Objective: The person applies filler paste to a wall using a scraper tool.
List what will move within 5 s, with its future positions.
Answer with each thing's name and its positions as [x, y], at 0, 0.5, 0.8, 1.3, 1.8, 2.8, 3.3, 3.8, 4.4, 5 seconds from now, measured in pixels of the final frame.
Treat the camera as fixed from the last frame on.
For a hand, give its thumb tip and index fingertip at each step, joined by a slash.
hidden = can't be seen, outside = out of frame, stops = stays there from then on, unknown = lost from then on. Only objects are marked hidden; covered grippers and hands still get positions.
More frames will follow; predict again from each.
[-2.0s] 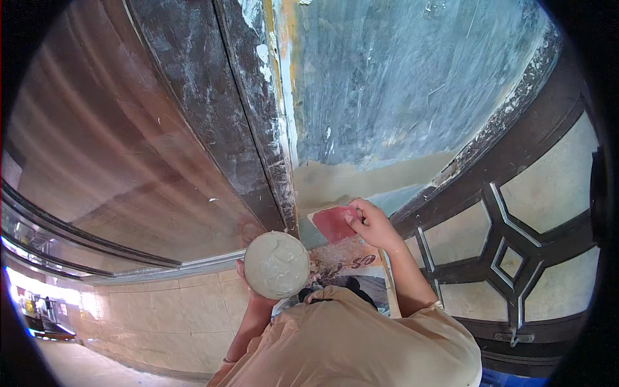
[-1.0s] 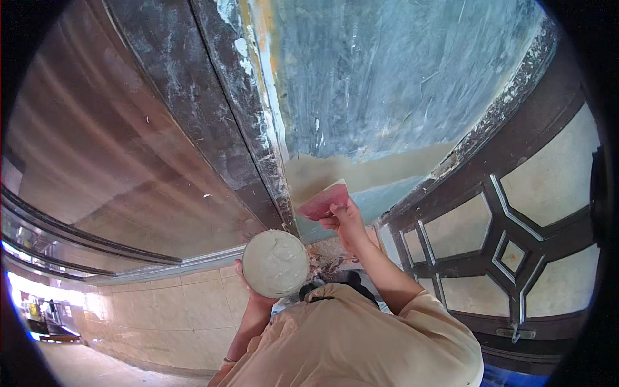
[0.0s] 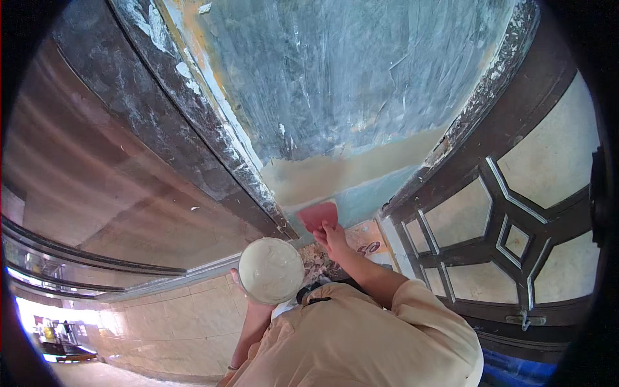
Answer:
round bowl of filler paste: [271, 271] [282, 265] [290, 262] [312, 255] [320, 251] [353, 231] [359, 230] [366, 228] [360, 232] [363, 233]
red plastic scraper: [318, 216] [334, 212] [308, 216] [402, 179] [389, 163] [403, 171] [401, 177] [397, 183] [412, 149] [401, 164]
left hand: [227, 274]/[258, 250] [236, 268]/[266, 241] [246, 275]/[276, 240] [265, 263]/[300, 229] [274, 257]/[303, 227] [310, 233]/[340, 206] [319, 229]/[346, 203] [330, 226]/[357, 201] [324, 229]/[350, 204] [327, 230]/[352, 208]
right hand: [322, 220]/[323, 221] [337, 215]/[338, 218] [318, 215]/[325, 212] [409, 180]/[414, 179] [396, 164]/[399, 163] [412, 168]/[407, 176] [409, 173]/[404, 182] [404, 182]/[401, 187] [422, 149]/[416, 153] [411, 162]/[404, 167]

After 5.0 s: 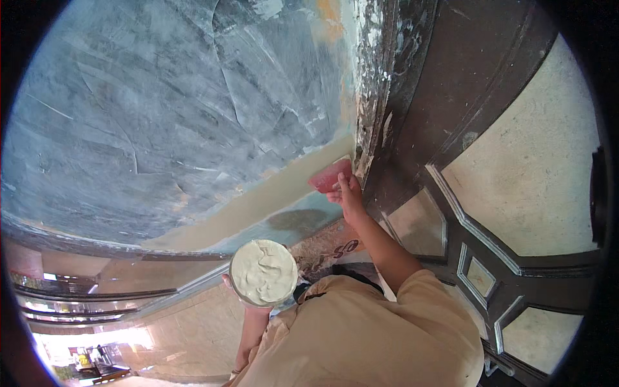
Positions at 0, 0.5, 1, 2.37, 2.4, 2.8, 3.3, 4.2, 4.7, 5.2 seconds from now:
round bowl of filler paste: [263, 273] [260, 277] [247, 274] [216, 294] [216, 294] [213, 290] [211, 286] [212, 286] [210, 288] [207, 290]
red plastic scraper: [330, 176] [316, 214] [265, 238] [210, 219] [210, 218] [208, 221] [202, 222] [196, 234] [187, 234] [165, 228]
left hand: [219, 276]/[253, 247] [216, 284]/[246, 254] [203, 283]/[235, 247] [178, 298]/[209, 266] [177, 299]/[208, 266] unknown
right hand: [341, 173]/[338, 178] [328, 217]/[330, 216] [287, 242]/[271, 236] [217, 216]/[214, 206] [216, 213]/[214, 202] [215, 219]/[214, 209] [212, 218]/[212, 212] [203, 234]/[203, 228] [191, 233]/[193, 228] [172, 231]/[170, 225]

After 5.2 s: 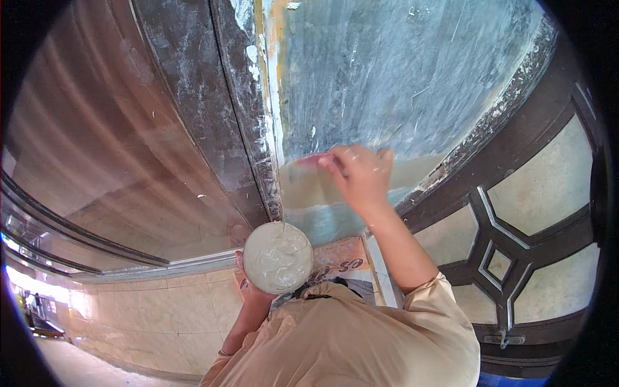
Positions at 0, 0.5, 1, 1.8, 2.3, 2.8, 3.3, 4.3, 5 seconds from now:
round bowl of filler paste: [279, 257] [274, 262] [287, 254] [314, 249] [327, 247] [328, 248] [329, 249] [312, 252] [308, 255]
red plastic scraper: [315, 160] [311, 150] [324, 236] [356, 218] [377, 199] [374, 183] [362, 164] [365, 160] [370, 158]
left hand: [231, 254]/[269, 233] [228, 260]/[265, 238] [238, 248]/[280, 228] [262, 247]/[304, 223] [277, 247]/[318, 222] unknown
right hand: [324, 165]/[332, 158] [325, 151]/[335, 146] [320, 228]/[327, 211] [364, 212]/[357, 199] [391, 198]/[386, 188] [386, 179]/[383, 171] [377, 164]/[378, 155] stops

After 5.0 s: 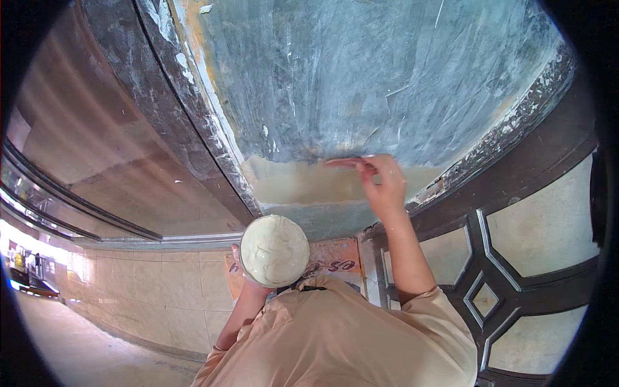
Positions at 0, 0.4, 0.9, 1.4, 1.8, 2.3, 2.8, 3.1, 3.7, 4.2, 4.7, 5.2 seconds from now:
round bowl of filler paste: [275, 252] [273, 253] [267, 256] [262, 256] [262, 255] [261, 254] [260, 254] [259, 257] [251, 259] [260, 254] [273, 248] [286, 249]
red plastic scraper: [347, 163] [338, 165] [330, 152] [325, 159] [320, 155] [304, 172] [291, 186] [290, 160] [272, 181] [307, 181] [328, 206] [346, 170]
right hand: [357, 169]/[360, 161] [350, 170]/[352, 164] [346, 161]/[350, 153] [348, 161]/[353, 152] [344, 159]/[349, 148] [318, 177]/[315, 167] [309, 185]/[309, 179] [310, 168]/[314, 161] [288, 188]/[285, 179] [327, 181]/[328, 173] [340, 227]/[346, 219] [366, 171]/[368, 163]

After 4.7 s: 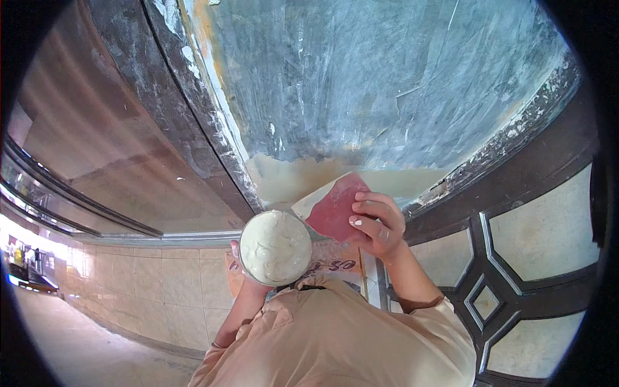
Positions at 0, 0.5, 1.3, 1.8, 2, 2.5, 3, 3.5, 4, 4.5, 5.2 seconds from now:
round bowl of filler paste: [276, 248] [288, 249] [292, 246] [297, 242] [306, 245] [318, 246] [318, 242] [302, 246] [285, 250] [279, 248] [274, 247]
red plastic scraper: [334, 207] [351, 170] [384, 173] [343, 223] [345, 226] [361, 219] [363, 215] [348, 173] [359, 169] [349, 167] [338, 190]
left hand: [227, 241]/[267, 220] [241, 242]/[278, 221] [244, 242]/[288, 219] [246, 237]/[293, 211] [251, 242]/[296, 214] [261, 246]/[308, 214] [272, 241]/[310, 214] unknown
right hand: [345, 228]/[351, 220] [371, 172]/[374, 164] [395, 179]/[404, 171] [363, 221]/[362, 210] [353, 218]/[350, 208] [370, 208]/[367, 202] [377, 215]/[376, 206] [366, 177]/[366, 170] [370, 176]/[374, 169] [364, 174]/[368, 169] [352, 191]/[356, 185]

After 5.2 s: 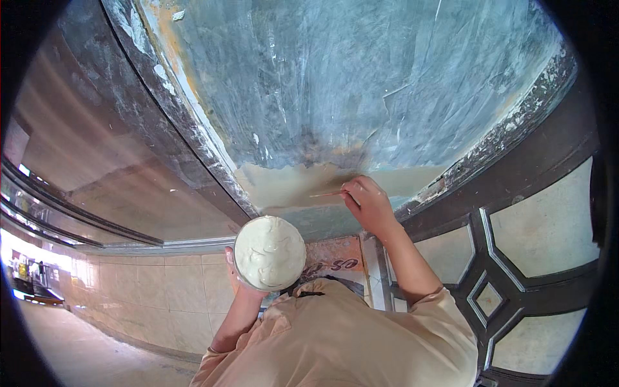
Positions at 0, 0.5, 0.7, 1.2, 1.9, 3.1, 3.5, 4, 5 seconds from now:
round bowl of filler paste: [270, 253] [260, 255] [250, 258] [236, 261] [233, 262] hidden [251, 260] [257, 265] [276, 263]
red plastic scraper: [331, 193] [308, 199] [321, 178] [315, 182] [274, 204] [302, 189] [297, 202] [292, 208] [328, 202]
left hand: [224, 247]/[264, 227] [213, 250]/[251, 230] [203, 255]/[242, 229] [189, 256]/[227, 232] [189, 256]/[229, 236] unknown
right hand: [345, 194]/[349, 188] [321, 205]/[322, 200] [334, 186]/[338, 179] [324, 191]/[329, 183] [291, 205]/[293, 199] [313, 194]/[318, 190] [312, 205]/[315, 202] [302, 208]/[304, 201] [343, 205]/[345, 198]

